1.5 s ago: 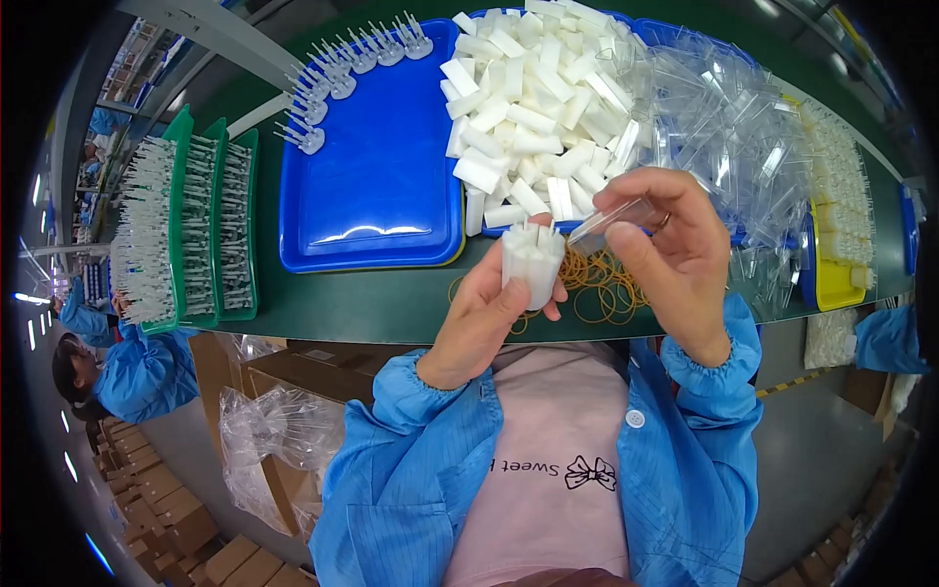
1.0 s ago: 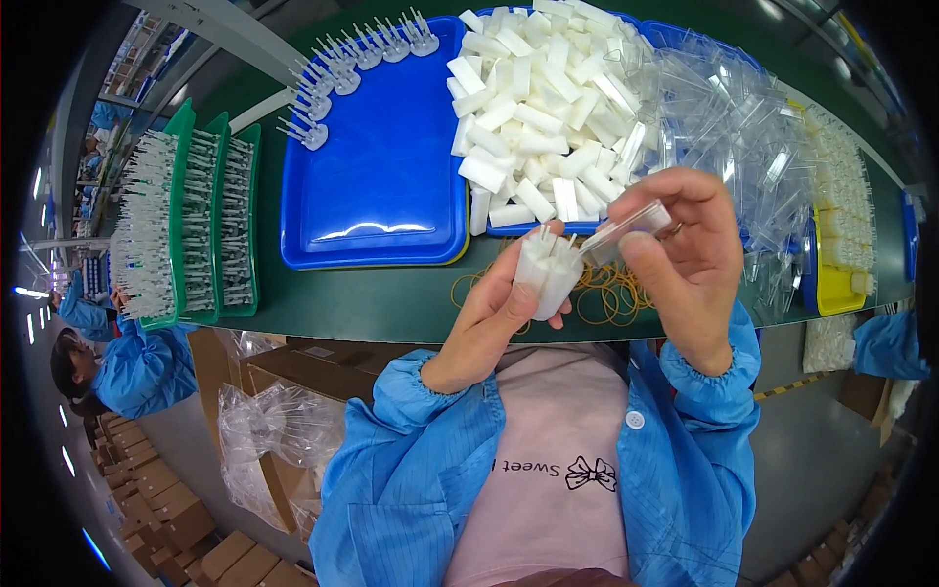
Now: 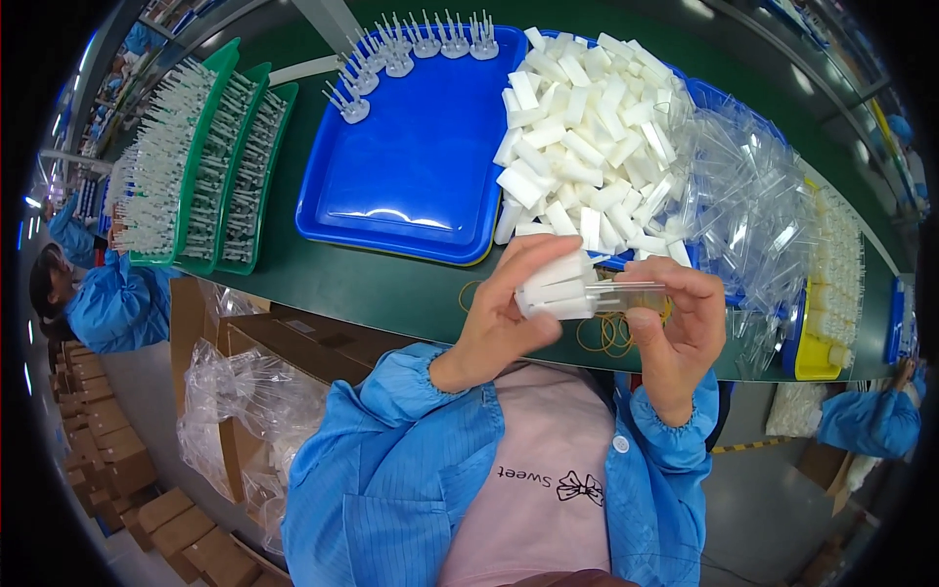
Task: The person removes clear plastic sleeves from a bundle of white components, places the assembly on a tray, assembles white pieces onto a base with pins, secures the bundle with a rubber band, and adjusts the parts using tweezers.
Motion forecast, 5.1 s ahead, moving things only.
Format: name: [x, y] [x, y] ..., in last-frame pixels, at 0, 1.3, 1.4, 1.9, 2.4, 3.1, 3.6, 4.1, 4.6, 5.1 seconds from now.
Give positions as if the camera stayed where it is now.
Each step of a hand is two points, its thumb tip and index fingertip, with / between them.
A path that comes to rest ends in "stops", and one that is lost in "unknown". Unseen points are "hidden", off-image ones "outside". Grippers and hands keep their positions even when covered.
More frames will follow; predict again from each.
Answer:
pinned base with white pieces: [558, 286] [578, 299] [572, 291] [579, 295] [588, 317] [594, 307] [589, 297] [589, 293] [592, 300] [610, 307]
clear plastic sleeve: [625, 298] [637, 294] [631, 291] [630, 312] [618, 335] [602, 326] hidden hidden hidden hidden
clear plastic sleeve: hidden hidden hidden hidden hidden hidden hidden [681, 261] [659, 280] [672, 297]
left hand: [547, 287]/[573, 248] [579, 324]/[589, 261] [555, 303]/[564, 247] [553, 319]/[550, 269] [562, 345]/[554, 285] [567, 334]/[560, 283] [559, 317]/[554, 275] [562, 325]/[547, 274] [573, 342]/[563, 282] [582, 347]/[603, 291]
right hand: [617, 311]/[656, 274] [642, 306]/[662, 274] [643, 304]/[664, 273] [657, 316]/[672, 298] [643, 343]/[660, 332] [640, 326]/[648, 307] [660, 200]/[678, 175] [695, 254]/[723, 221] [673, 276]/[687, 242] [683, 301]/[701, 269]

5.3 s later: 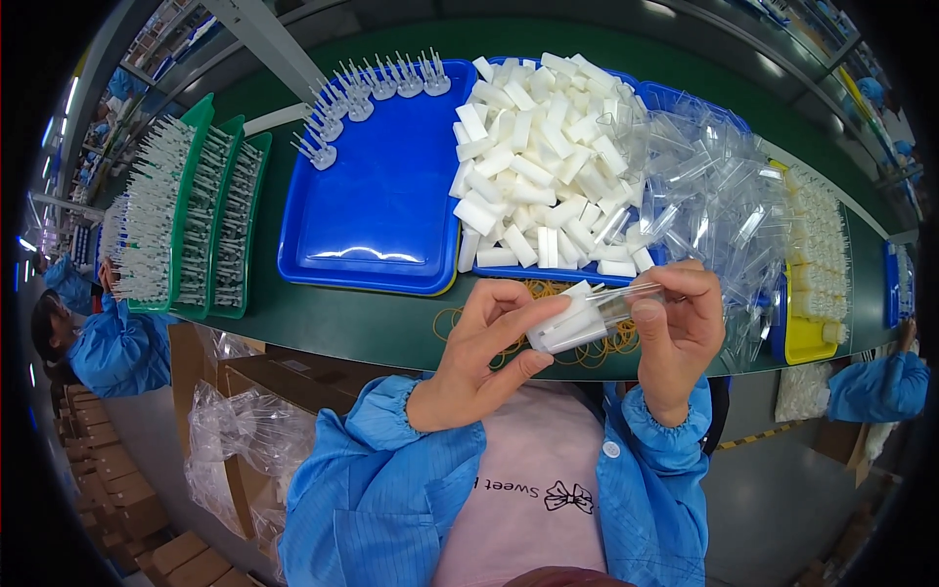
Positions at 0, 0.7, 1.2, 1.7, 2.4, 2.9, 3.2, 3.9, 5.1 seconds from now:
pinned base with white pieces: [568, 320] [567, 310] [558, 294] [561, 321] [556, 284] [609, 381] [617, 381] [575, 315] [555, 316]
clear plastic sleeve: [624, 304] [620, 301] [613, 289] [578, 322] hidden hidden hidden hidden hidden
clear plastic sleeve: hidden hidden hidden hidden hidden hidden hidden [637, 276] [595, 393]
left hand: [547, 358]/[563, 303] [552, 351]/[546, 286] [536, 331]/[525, 274] [534, 354]/[524, 299] [526, 321]/[519, 283] [592, 398]/[620, 368] [597, 384]/[621, 367] [559, 306]/[582, 290] [574, 353]/[563, 279]
right hand: [632, 304]/[652, 273] [639, 299]/[644, 269] [638, 286]/[643, 262] [597, 338]/[613, 321] [611, 231]/[627, 210] [596, 232]/[609, 215] [595, 233]/[609, 222] [661, 277]/[671, 269] [605, 364]/[591, 325]

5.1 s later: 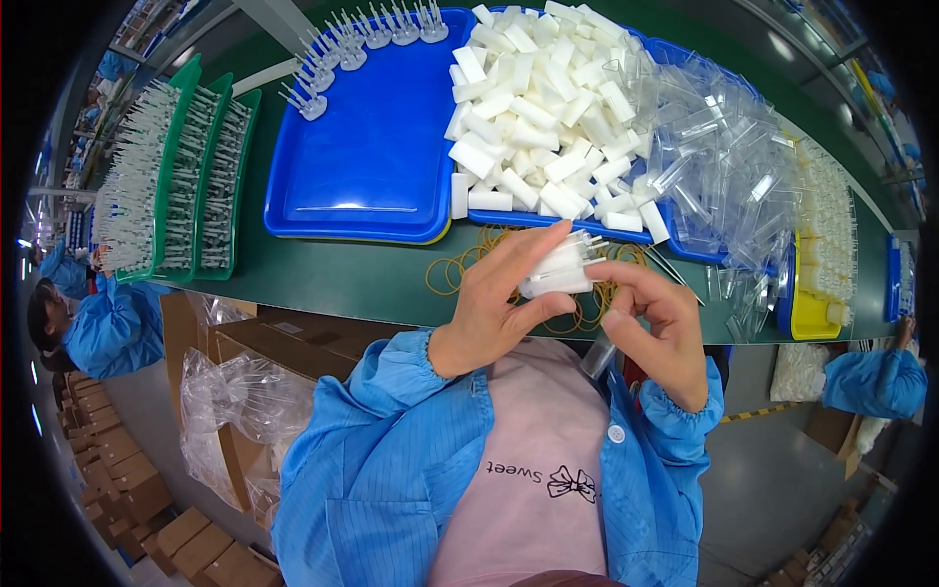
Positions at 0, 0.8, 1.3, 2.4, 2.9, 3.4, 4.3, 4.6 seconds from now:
pinned base with white pieces: [558, 267] [562, 278] [569, 285] [569, 280] [578, 266] [589, 286] [599, 303] [586, 250]
clear plastic sleeve: [600, 354] [642, 278] [628, 277] [612, 280] [619, 279] [608, 292] [606, 317] hidden
left hand: [577, 308]/[567, 227] [578, 321]/[570, 237] [584, 325]/[580, 243] [577, 314]/[577, 235] [545, 275]/[548, 232] [557, 305]/[562, 254] [567, 322]/[573, 267] [555, 274]/[560, 228]
right hand: [611, 322]/[597, 278] [652, 289]/[684, 265] [630, 285]/[653, 257] [616, 287]/[638, 265] [648, 286]/[663, 266] [634, 304]/[649, 292] [623, 321]/[640, 315] [674, 254]/[694, 234]

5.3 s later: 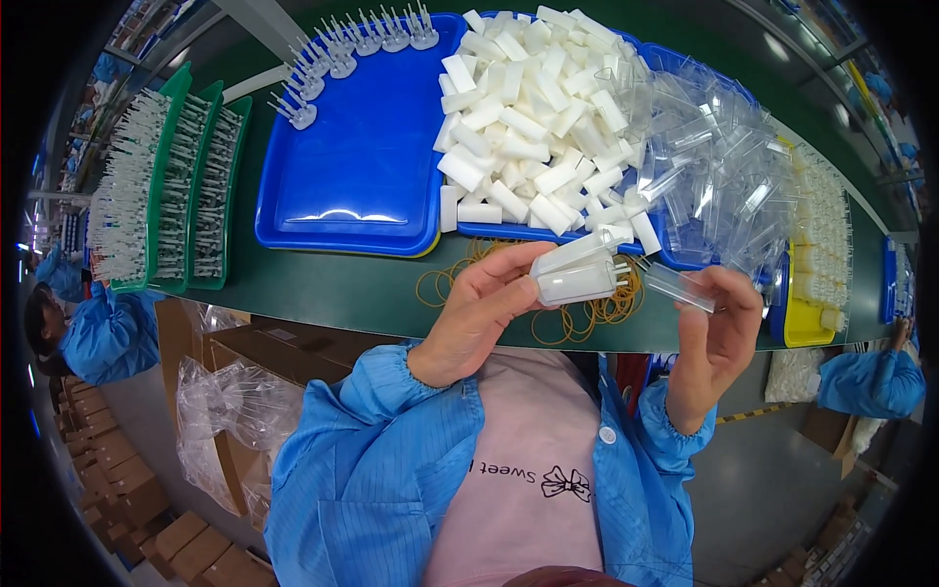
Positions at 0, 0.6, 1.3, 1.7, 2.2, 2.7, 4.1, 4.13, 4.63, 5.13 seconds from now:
pinned base with white pieces: [574, 271] [570, 284] [560, 284] [561, 293] [557, 297] [554, 302] [550, 297] [549, 299] [545, 278] [569, 281]
clear plastic sleeve: [678, 288] [672, 303] [656, 300] [665, 299] [633, 298] [619, 309] [594, 301] [594, 302] [600, 285] [617, 289]
left hand: [532, 281]/[551, 246] [524, 266]/[564, 253] [529, 276]/[559, 245] [557, 333]/[553, 258] [555, 339]/[548, 271] [545, 339]/[550, 292] [541, 304]/[548, 277] [540, 303]/[547, 277] [545, 304]/[546, 267] [536, 309]/[536, 255]
right hand: [686, 306]/[711, 271] [681, 311]/[693, 294] [661, 306]/[691, 277] [676, 304]/[699, 275] [636, 304]/[657, 285] [620, 318]/[642, 296] [606, 316]/[623, 289] [604, 317]/[623, 290] [618, 298]/[623, 273] [641, 299]/[654, 281]

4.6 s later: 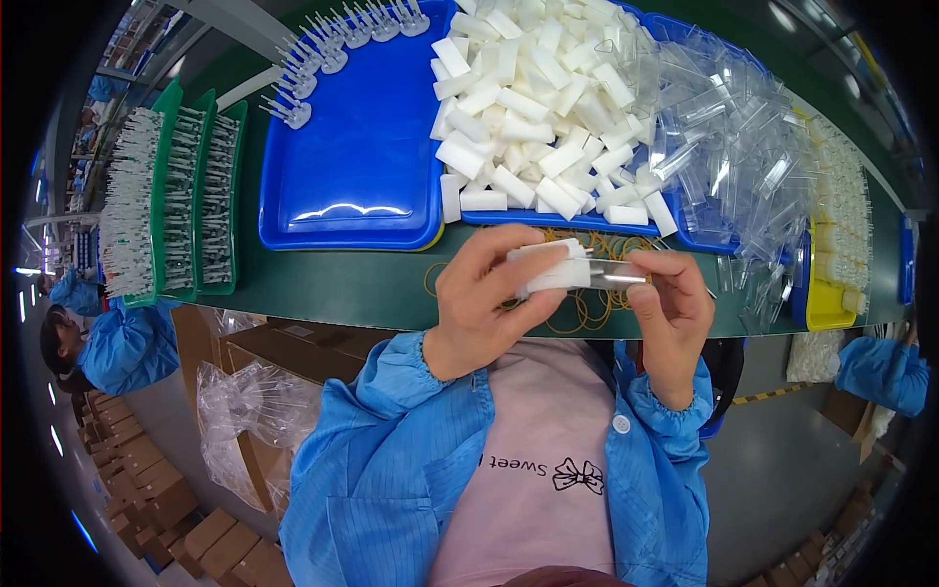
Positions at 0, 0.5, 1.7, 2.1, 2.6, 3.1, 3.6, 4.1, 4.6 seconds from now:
pinned base with white pieces: [555, 267] [581, 269] [571, 261] [574, 260] [573, 261] [567, 246] [582, 270] [577, 280] [579, 284]
clear plastic sleeve: hidden hidden hidden hidden hidden [706, 233] [650, 272] [648, 282] [632, 281]
left hand: [556, 294]/[554, 256] [547, 300]/[544, 243] [541, 289]/[544, 239] [537, 283]/[539, 232] [537, 285]/[543, 235] [528, 272]/[532, 229] [549, 305]/[550, 253] [560, 321]/[576, 279] [563, 322]/[589, 296]
right hand: [632, 287]/[638, 259] [656, 287]/[670, 267] [676, 240]/[693, 218] [698, 209]/[709, 194] [699, 215]/[712, 196] [726, 252]/[726, 237] [692, 275]/[683, 260] [676, 280]/[669, 265] [667, 276]/[666, 262]

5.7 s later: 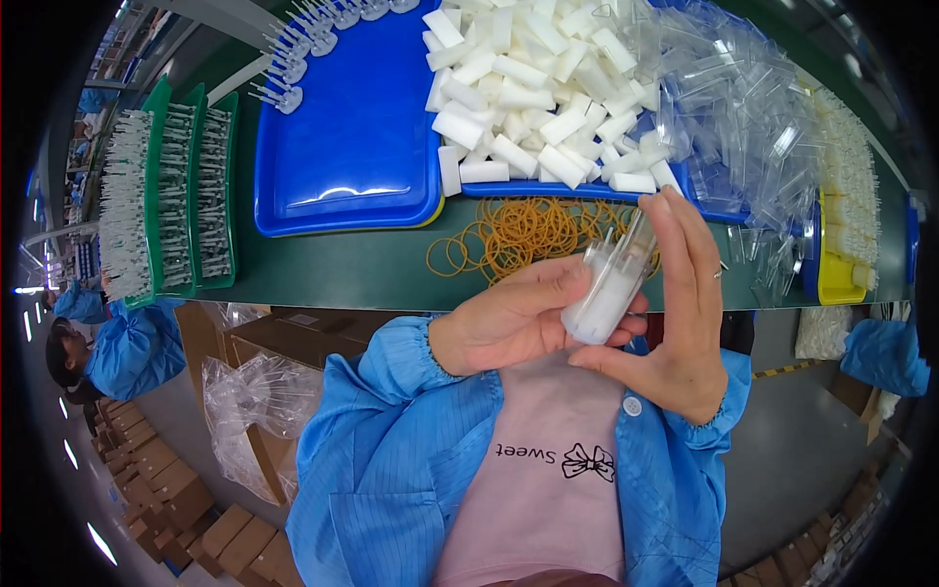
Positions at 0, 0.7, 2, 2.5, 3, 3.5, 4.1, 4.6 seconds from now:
pinned base with white pieces: [600, 298] [586, 281] [566, 302] [540, 266] [494, 266] [561, 284] [590, 282] [618, 292]
clear plastic sleeve: [628, 252] [575, 277] hidden hidden hidden hidden hidden hidden
orange rubber band: hidden hidden hidden hidden [598, 346] [603, 316] [607, 289] [642, 273]
left hand: [583, 261]/[630, 268] [557, 239]/[615, 248] [587, 336]/[589, 286] [571, 306]/[573, 263] [467, 270]/[510, 200] [561, 276]/[569, 187] [580, 336]/[580, 214] [602, 333]/[621, 224]
right hand: [595, 346]/[651, 205] [587, 317]/[599, 242] [610, 276]/[616, 255] [545, 363]/[528, 344] [626, 414]/[595, 391] [568, 313]/[567, 281] [588, 326]/[590, 300] [610, 316]/[633, 250]

